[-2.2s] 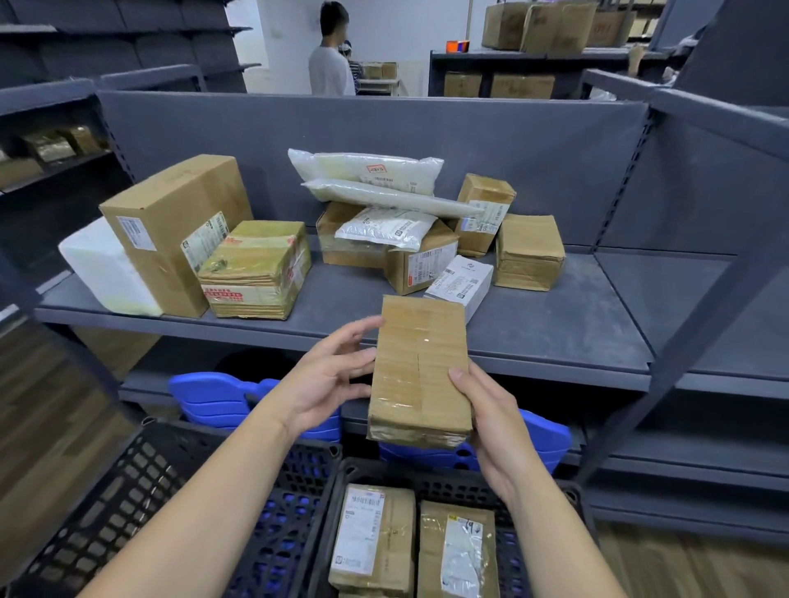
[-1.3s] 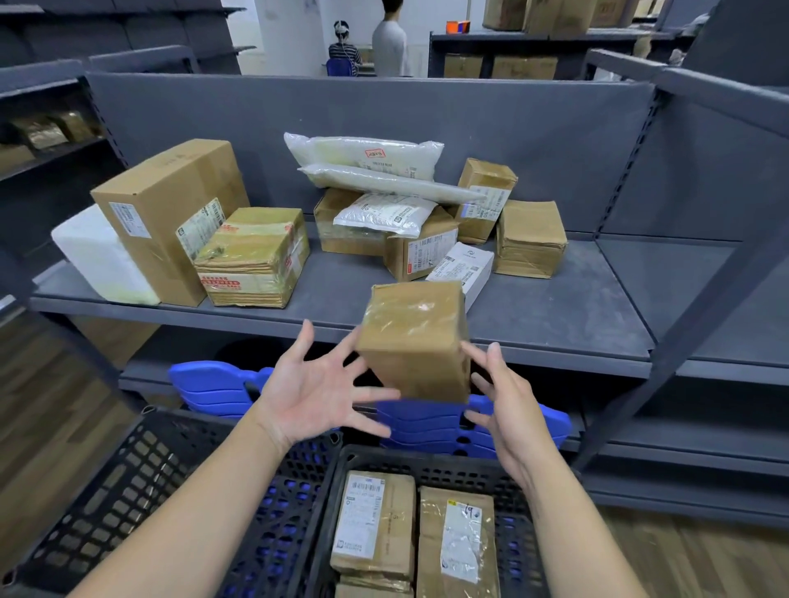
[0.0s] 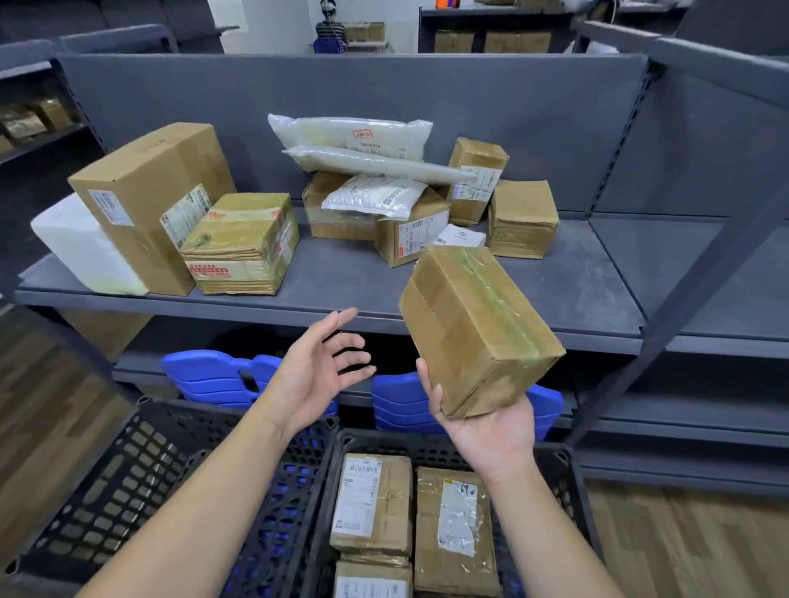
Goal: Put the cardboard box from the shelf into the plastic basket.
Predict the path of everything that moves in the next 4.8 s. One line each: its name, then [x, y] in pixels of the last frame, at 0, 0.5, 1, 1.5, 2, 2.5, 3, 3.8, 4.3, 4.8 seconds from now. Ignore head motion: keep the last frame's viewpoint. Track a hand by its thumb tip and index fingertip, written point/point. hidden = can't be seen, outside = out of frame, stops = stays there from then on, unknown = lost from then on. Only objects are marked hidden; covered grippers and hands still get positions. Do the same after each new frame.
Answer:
brown cardboard box with orange-logo label: [477, 328] [458, 363] [498, 367] [496, 361] [498, 449] [492, 578] outside outside [479, 532] [454, 497]
left hand: [345, 315]/[364, 312] [458, 372]/[428, 317] [497, 391]/[426, 323] [488, 351]/[444, 307] [461, 420]/[448, 412] [454, 517]/[458, 533] [457, 545]/[464, 566] [460, 527]/[445, 547] [456, 534]/[428, 498] [459, 526]/[445, 476]
right hand: [491, 357]/[447, 342] [496, 414]/[473, 354] [536, 425]/[494, 382] [523, 419]/[493, 380] [540, 421]/[522, 419] [506, 536]/[502, 538] [498, 583]/[501, 573] [500, 577]/[499, 558] [503, 521]/[497, 526] [476, 516]/[475, 511]

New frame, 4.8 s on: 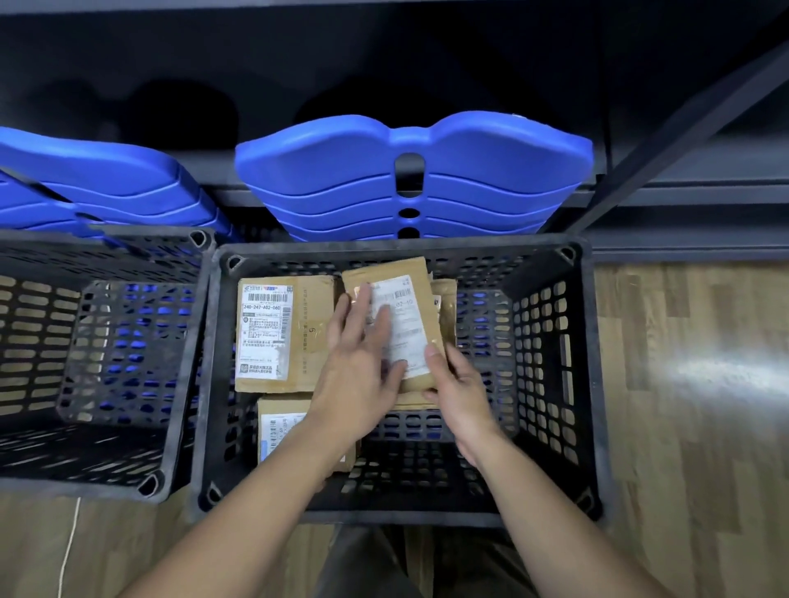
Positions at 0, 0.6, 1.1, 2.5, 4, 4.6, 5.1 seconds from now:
brown cardboard box with orange-logo label: [397, 323] [385, 325] [418, 319] [504, 322] [501, 346] stops
left hand: [402, 361]/[382, 299] [389, 384]/[383, 302] [426, 359]/[388, 275] [477, 355]/[464, 309] [400, 324]/[385, 273] [248, 268]/[266, 167] outside
right hand: [427, 345]/[431, 332] [406, 345]/[417, 322] [414, 358]/[440, 317] [489, 348]/[479, 349] [439, 315]/[448, 287] [363, 224]/[390, 152] outside

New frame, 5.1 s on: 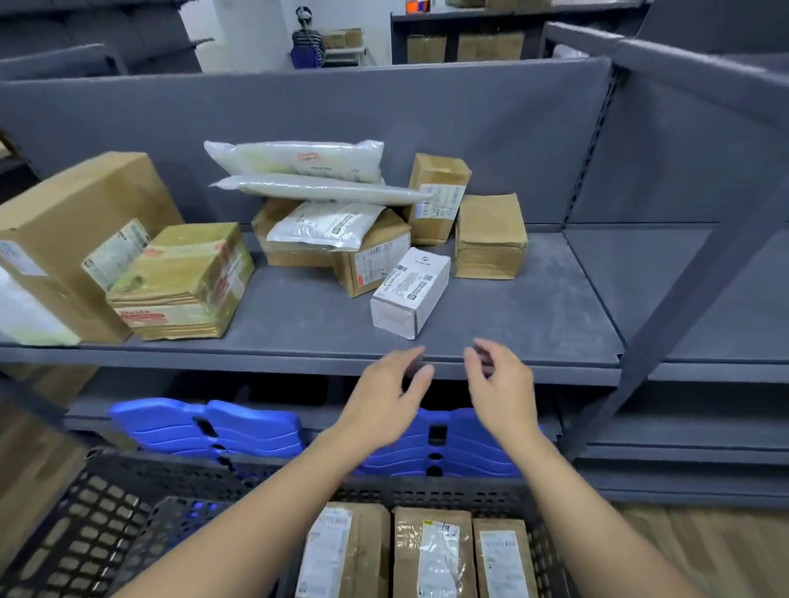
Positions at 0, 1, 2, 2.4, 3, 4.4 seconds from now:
creased brown cardboard box with red-logo label: [489, 235] [484, 282] [416, 333] [395, 370] [392, 365] [396, 325]
left hand: [429, 366]/[420, 346] [495, 263]/[481, 260] [385, 402]/[368, 309] [341, 385]/[339, 329] [330, 372]/[333, 336] [199, 394]/[230, 383]
right hand: [468, 352]/[473, 343] [539, 266]/[543, 265] [499, 291]/[451, 309] [414, 367]/[418, 361] [392, 451]/[423, 363] [387, 421]/[311, 446]

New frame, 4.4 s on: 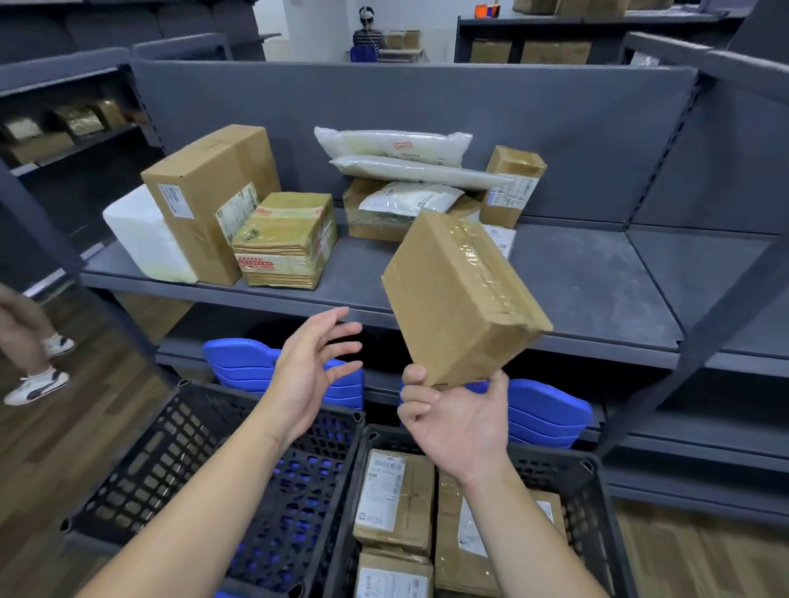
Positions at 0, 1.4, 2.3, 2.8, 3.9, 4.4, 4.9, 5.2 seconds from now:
creased brown cardboard box with red-logo label: [461, 300] [449, 309] [449, 350] [448, 331] [463, 330] [483, 308] [467, 330] [484, 338]
left hand: [331, 315]/[349, 313] [395, 300]/[415, 321] [406, 335]/[414, 322] [407, 329]/[419, 340] [389, 327]/[382, 302] [403, 320]/[413, 321] [449, 402]/[429, 322] [458, 404]/[435, 310]
right hand: [476, 359]/[421, 364] [471, 377]/[477, 335] [487, 341]/[477, 323] [483, 337]/[472, 325] [516, 342]/[486, 335] [528, 338]/[482, 331] [481, 377]/[479, 344] [483, 346]/[472, 341]

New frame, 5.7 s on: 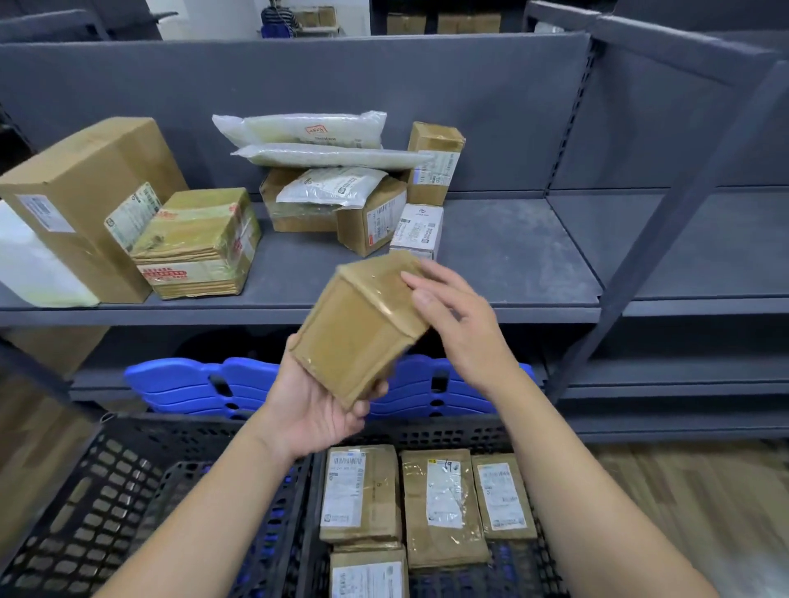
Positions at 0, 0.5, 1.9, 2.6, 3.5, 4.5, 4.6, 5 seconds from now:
creased brown cardboard box with red-logo label: [362, 325] [381, 330] [413, 351] [442, 423] [501, 492] [505, 497] [505, 491] [508, 481]
left hand: [325, 325]/[392, 360] [338, 351]/[403, 405] [398, 385]/[383, 349] [436, 439]/[432, 419] [506, 537]/[490, 463] [482, 499]/[473, 456] [465, 467]/[455, 442] [425, 445]/[391, 411]
right hand: [415, 288]/[397, 271] [398, 262]/[375, 288] [463, 383]/[456, 330] [488, 418]/[494, 388] [499, 500]/[517, 442] [497, 485]/[497, 457] [492, 460]/[497, 459] [451, 428]/[452, 401]

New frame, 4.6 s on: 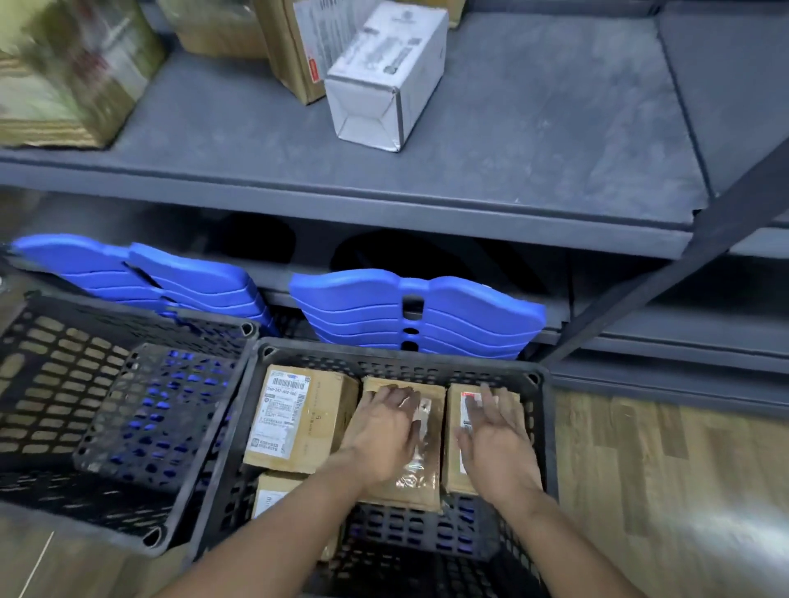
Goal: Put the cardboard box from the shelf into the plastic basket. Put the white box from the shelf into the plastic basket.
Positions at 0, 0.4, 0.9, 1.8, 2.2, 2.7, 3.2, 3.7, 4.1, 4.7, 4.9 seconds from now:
small white box: [387, 75] [387, 75] [387, 75] [375, 83] [299, 142] [235, 242] [155, 283] [118, 250] [238, 204] [195, 208] [86, 225]
left hand: [421, 419]/[419, 383] [322, 417]/[318, 345] [247, 320]/[254, 284] [353, 139]/[333, 83] [243, 189]/[209, 38] [105, 250]/[168, 193] [34, 314]/[84, 218] outside/[32, 206] outside/[43, 222] outside/[23, 213] outside
right hand: [458, 416]/[471, 409] [391, 383]/[409, 341] [320, 319]/[347, 282] [442, 103]/[461, 117] [348, 135]/[354, 111] [287, 261]/[296, 209] [177, 332]/[226, 234] [192, 272]/[183, 246] [177, 285]/[134, 259] [186, 271]/[117, 260] [146, 283]/[156, 281]

